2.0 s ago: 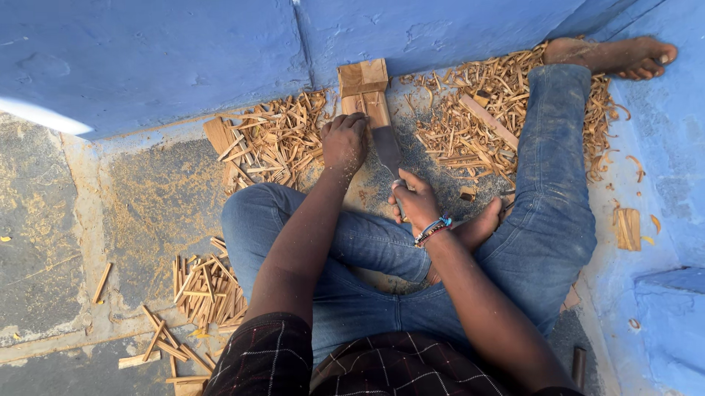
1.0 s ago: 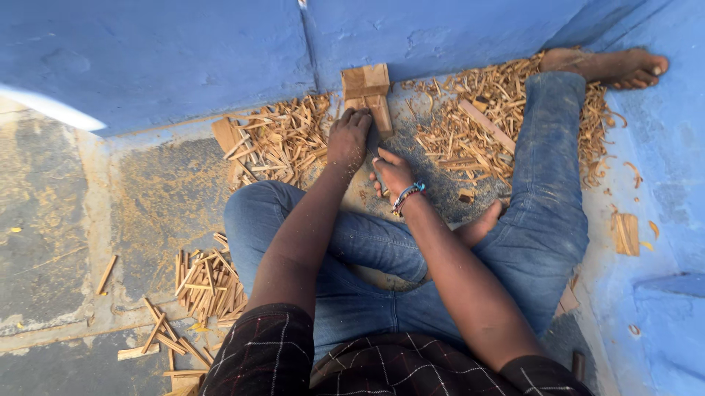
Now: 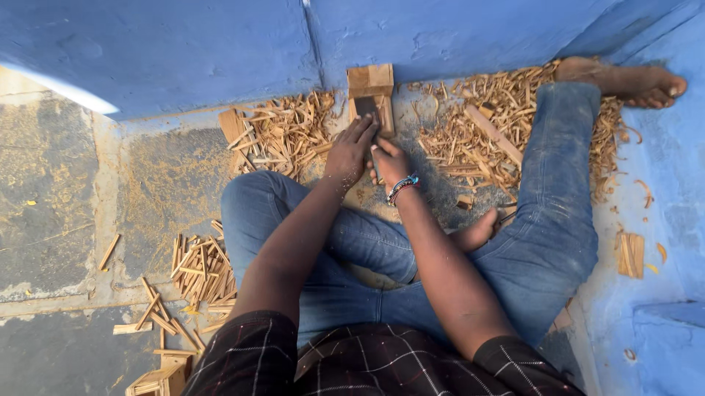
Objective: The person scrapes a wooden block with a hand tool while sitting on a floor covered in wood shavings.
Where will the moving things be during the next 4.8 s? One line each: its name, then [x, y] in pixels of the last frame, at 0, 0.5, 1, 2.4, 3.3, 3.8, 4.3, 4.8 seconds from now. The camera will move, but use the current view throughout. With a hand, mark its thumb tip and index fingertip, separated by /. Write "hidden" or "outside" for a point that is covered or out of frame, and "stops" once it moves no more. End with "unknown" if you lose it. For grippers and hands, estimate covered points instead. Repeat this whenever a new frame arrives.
wide-bladed metal chisel: [371, 132] [409, 136] [392, 138] [386, 139] [385, 136] [381, 137] [370, 136] [332, 144]
thin wooden stick: [370, 107] [370, 109] [356, 124] [365, 136] [356, 128] [350, 140] [345, 128] hidden
left hand: [368, 150]/[375, 120] [363, 138]/[373, 122] [348, 116]/[350, 116] [359, 123]/[357, 113] [366, 132]/[365, 124] [354, 141]/[346, 132] [345, 136]/[341, 130] [307, 99]/[308, 99]
right hand: [374, 150]/[372, 141] [399, 150]/[399, 144] [388, 155]/[388, 147] [382, 158]/[381, 155] [381, 156]/[377, 154] [375, 154]/[374, 156] [362, 151]/[363, 157] [338, 168]/[341, 151]

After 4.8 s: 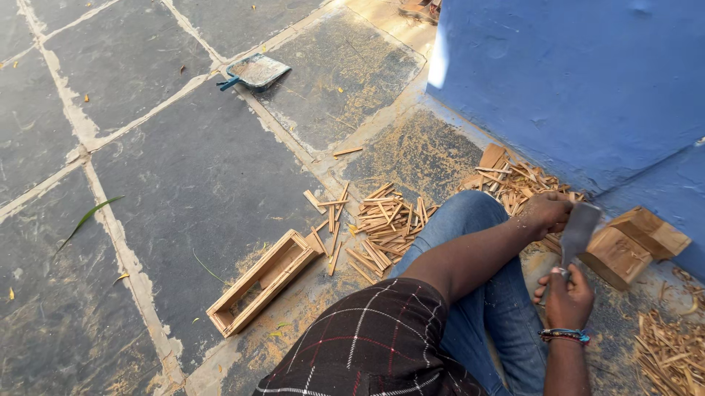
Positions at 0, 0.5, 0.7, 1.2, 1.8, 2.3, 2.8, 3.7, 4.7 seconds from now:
wide-bladed metal chisel: [569, 251] [559, 257] [559, 258] [566, 255] [587, 258] [575, 254] [552, 246] [556, 249] [563, 252]
thin wooden stick: hidden hidden hidden hidden hidden [595, 209] [579, 190] [579, 204] [574, 210]
left hand: [576, 204]/[574, 204] [573, 201]/[571, 204] [577, 208]/[572, 214] [576, 220]/[572, 226] [587, 232]/[607, 217] [584, 217]/[615, 202] [575, 176]/[592, 175] [576, 190]/[591, 191] [568, 204]/[575, 198]
right hand: [555, 271]/[567, 262] [547, 275]/[553, 267] [548, 275]/[555, 268] [555, 270]/[565, 264] [566, 277]/[578, 265] [553, 276]/[589, 259] [535, 272]/[566, 250] [538, 267]/[571, 249] [546, 266]/[575, 251]

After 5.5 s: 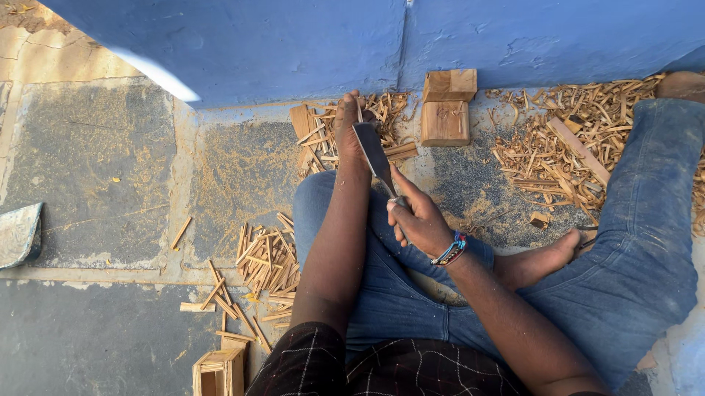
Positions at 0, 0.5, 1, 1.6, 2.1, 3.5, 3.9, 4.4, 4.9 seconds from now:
wide-bladed metal chisel: [384, 178] [393, 174] [405, 166] [451, 172] [487, 169] [507, 111] [471, 131] [446, 138] [467, 134]
left hand: [347, 96]/[355, 94] [358, 104]/[370, 106] [382, 122]/[396, 118] [331, 152]/[331, 127] [278, 252]/[276, 238] [345, 109]/[348, 90] [306, 136]/[305, 123] [339, 163]/[335, 151] [343, 137]/[343, 137]
right hand: [390, 207]/[394, 165] [394, 203]/[401, 163] [405, 198]/[415, 162] [442, 194]/[443, 166] [468, 186]/[475, 164] [488, 130]/[489, 133] [462, 149]/[474, 139] [448, 161]/[457, 146] [459, 154]/[470, 143]

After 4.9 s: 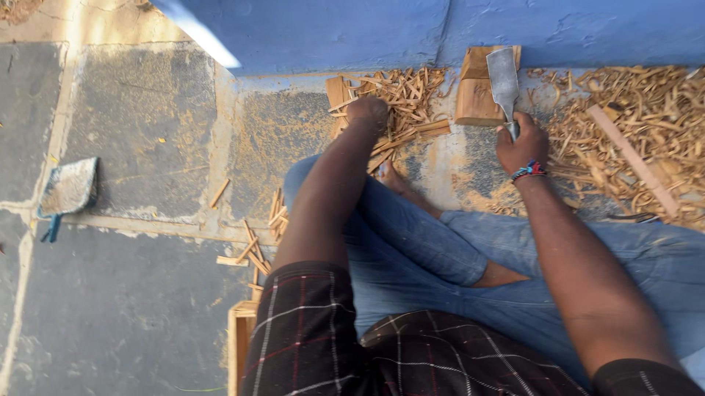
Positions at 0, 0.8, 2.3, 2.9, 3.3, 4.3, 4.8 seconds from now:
wide-bladed metal chisel: [508, 106] [496, 98] [509, 131] [502, 127] [494, 132] [478, 143] [478, 115]
thin wooden stick: hidden hidden [468, 107] [474, 94] [477, 86] [471, 90] [471, 90]
left hand: [379, 112]/[378, 113] [400, 107]/[404, 102] [475, 94]/[468, 86] [468, 98]/[479, 86] [477, 104]/[480, 100] [509, 141]/[500, 142] [512, 115]/[504, 121]
right hand: [499, 126]/[510, 115] [496, 123]/[506, 108] [486, 152]/[496, 145] [486, 152]/[493, 141] [487, 150]/[492, 143] [469, 166]/[471, 164] [470, 145]/[470, 149]

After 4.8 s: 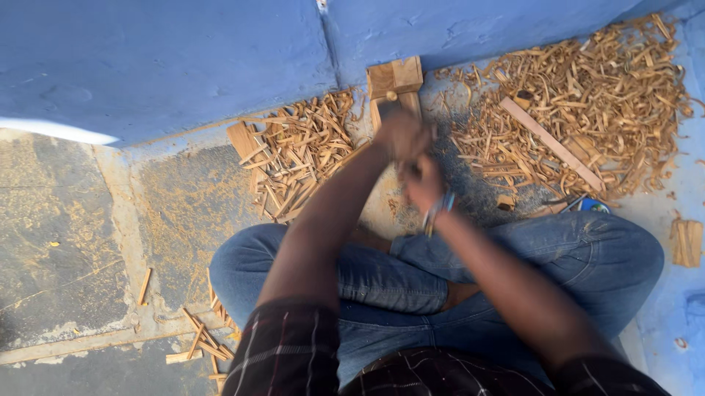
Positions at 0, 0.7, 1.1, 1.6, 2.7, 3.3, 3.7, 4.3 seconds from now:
wide-bladed metal chisel: [401, 141] [430, 135] [425, 136] [426, 148] [416, 154] [405, 174] [404, 170] [401, 160]
left hand: [435, 136]/[430, 140] [377, 120]/[373, 93] [384, 133]/[380, 114] [386, 145]/[389, 127] [388, 134]/[389, 123] [388, 133]/[394, 122] [393, 135]/[397, 122] [401, 144]/[402, 116]
right hand: [400, 176]/[401, 179] [420, 161]/[437, 133] [419, 162]/[433, 136] [415, 163]/[430, 142] [408, 174]/[421, 151] [403, 197]/[408, 171] [402, 190]/[406, 167] [401, 184]/[405, 161]

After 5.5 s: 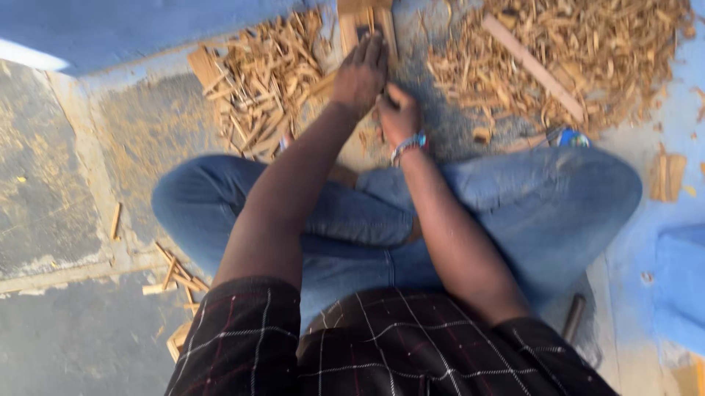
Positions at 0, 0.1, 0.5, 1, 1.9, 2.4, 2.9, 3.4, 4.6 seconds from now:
wide-bladed metal chisel: [377, 68] [376, 71] [375, 83] [379, 81] [369, 70] [418, 36] [393, 78] [386, 83] [372, 101]
thin wooden stick: [372, 22] [372, 22] [372, 22] [372, 22] [372, 22] [364, 28] [355, 35] stops
left hand: [376, 69]/[380, 41] [376, 69]/[381, 41] [374, 84]/[379, 56] [381, 92]/[381, 81] [370, 89]/[389, 48] [356, 67]/[353, 32] [364, 66]/[368, 54] [359, 66]/[364, 47] [356, 66]/[358, 37]
right hand: [378, 98]/[377, 81] [378, 99]/[381, 78] [379, 108]/[375, 104] [384, 111]/[378, 110] [377, 100]/[375, 78] [407, 76]/[424, 54] [389, 98]/[401, 77] [384, 102]/[392, 81] [371, 120]/[372, 100]

